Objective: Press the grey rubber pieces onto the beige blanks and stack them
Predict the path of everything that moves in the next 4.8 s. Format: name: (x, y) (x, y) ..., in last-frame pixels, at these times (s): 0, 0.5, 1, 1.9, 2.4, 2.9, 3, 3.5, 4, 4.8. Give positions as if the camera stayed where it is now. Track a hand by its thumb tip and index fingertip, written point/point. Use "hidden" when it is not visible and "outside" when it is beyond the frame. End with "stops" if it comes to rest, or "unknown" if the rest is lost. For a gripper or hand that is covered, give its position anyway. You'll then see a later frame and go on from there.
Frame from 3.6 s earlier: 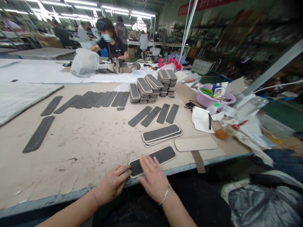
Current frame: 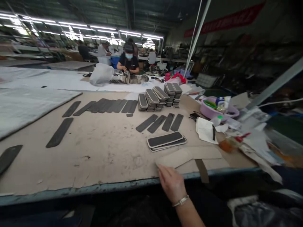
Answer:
grey rubber piece: (8, 159) (103, 170) (157, 176) (154, 171) stops
beige blank: (174, 159) (163, 171) (164, 180) (164, 180) (156, 167) (155, 168) (156, 168) (157, 169) (156, 169) (154, 169)
right hand: (161, 172)/(158, 166) (174, 163)/(178, 154) (183, 160)/(175, 159) (178, 162)/(180, 155) (177, 163)/(179, 156) (177, 163)/(179, 156) (177, 163)/(179, 156) (177, 164)/(178, 156) (177, 164)/(178, 157) (151, 178)/(153, 161)

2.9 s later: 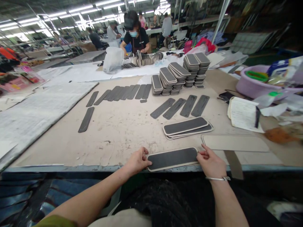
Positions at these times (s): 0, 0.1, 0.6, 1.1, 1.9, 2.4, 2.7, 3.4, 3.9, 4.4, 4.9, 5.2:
grey rubber piece: (172, 158) (172, 158) (172, 159) (173, 159) (171, 159) (169, 159) (172, 158) (172, 159) (179, 160) (187, 125) stops
beige blank: (172, 160) (173, 160) (174, 161) (173, 160) (171, 159) (168, 160) (173, 160) (175, 161) (182, 163) (188, 127) (186, 128) (186, 128)
left hand: (150, 164)/(148, 155) (150, 163)/(147, 155) (148, 165)/(151, 163) (148, 166)/(152, 164) (147, 165)/(152, 165) (149, 173)/(154, 160) (155, 178)/(161, 162) (155, 167)/(160, 158) (167, 154)/(160, 157) (180, 123)/(175, 125) (175, 152)/(178, 150) (171, 156)/(174, 156)
right hand: (199, 153)/(201, 145) (200, 154)/(201, 145) (199, 154)/(201, 145) (198, 154)/(200, 146) (168, 166)/(170, 149) (184, 159)/(189, 146) (186, 156)/(192, 145) (188, 158)/(194, 147) (204, 157)/(216, 147) (209, 150)/(221, 138) (204, 147)/(216, 136) (206, 144)/(208, 142)

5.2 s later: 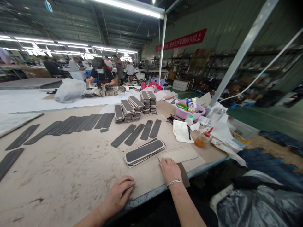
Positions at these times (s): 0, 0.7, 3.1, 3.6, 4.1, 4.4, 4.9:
grey rubber piece: (9, 163) (9, 163) hidden (115, 207) (103, 203) (93, 199) (113, 184)
beige blank: (179, 155) (141, 179) (117, 185) stops
left hand: (131, 188)/(135, 186) (128, 180)/(133, 179) unknown
right hand: (162, 163)/(163, 161) (125, 206)/(129, 209) (149, 177)/(148, 167) (151, 178)/(149, 187) (149, 185)/(153, 186) (152, 182)/(154, 186) (157, 176)/(159, 179)

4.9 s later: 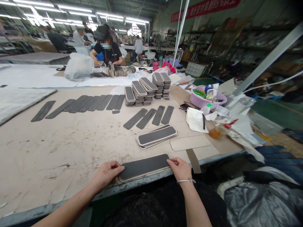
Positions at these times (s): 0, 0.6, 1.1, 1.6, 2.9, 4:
beige blank: (146, 173) (143, 168) (141, 167) (141, 167) (145, 166) (141, 167)
left hand: (125, 167)/(120, 172) (123, 169)/(120, 173) (123, 170)/(121, 172) (122, 170)/(120, 166) (118, 179)/(124, 174) (119, 179)/(125, 176)
right hand: (169, 160)/(170, 163) (168, 160)/(170, 164) (167, 161)/(170, 164) (167, 161)/(170, 164) (169, 159)/(170, 164) (152, 169)/(156, 154)

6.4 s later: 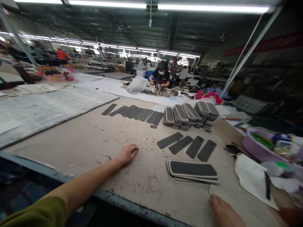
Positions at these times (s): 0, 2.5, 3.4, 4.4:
beige blank: (232, 202) (178, 204) (184, 213) (184, 213)
grey rubber piece: (169, 140) (170, 141) (172, 161) (156, 226)
left hand: (138, 151)/(140, 151) (159, 148)/(159, 149) (152, 156)/(154, 158) (151, 206)/(146, 209)
right hand: (220, 207)/(212, 202) (179, 209)/(179, 197) (210, 203)/(206, 190) (201, 226)/(190, 214)

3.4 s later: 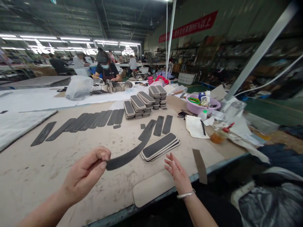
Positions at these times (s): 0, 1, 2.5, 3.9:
beige blank: (155, 187) (155, 187) (161, 187) (162, 185)
grey rubber piece: (135, 152) (146, 222) (161, 184) (162, 183)
left hand: (105, 162)/(106, 164) (118, 210)/(117, 215) (139, 191)/(135, 195) (137, 193)/(135, 195)
right hand: (173, 163)/(170, 155) (172, 183)/(166, 180) (182, 170)/(183, 174) (181, 171)/(184, 174)

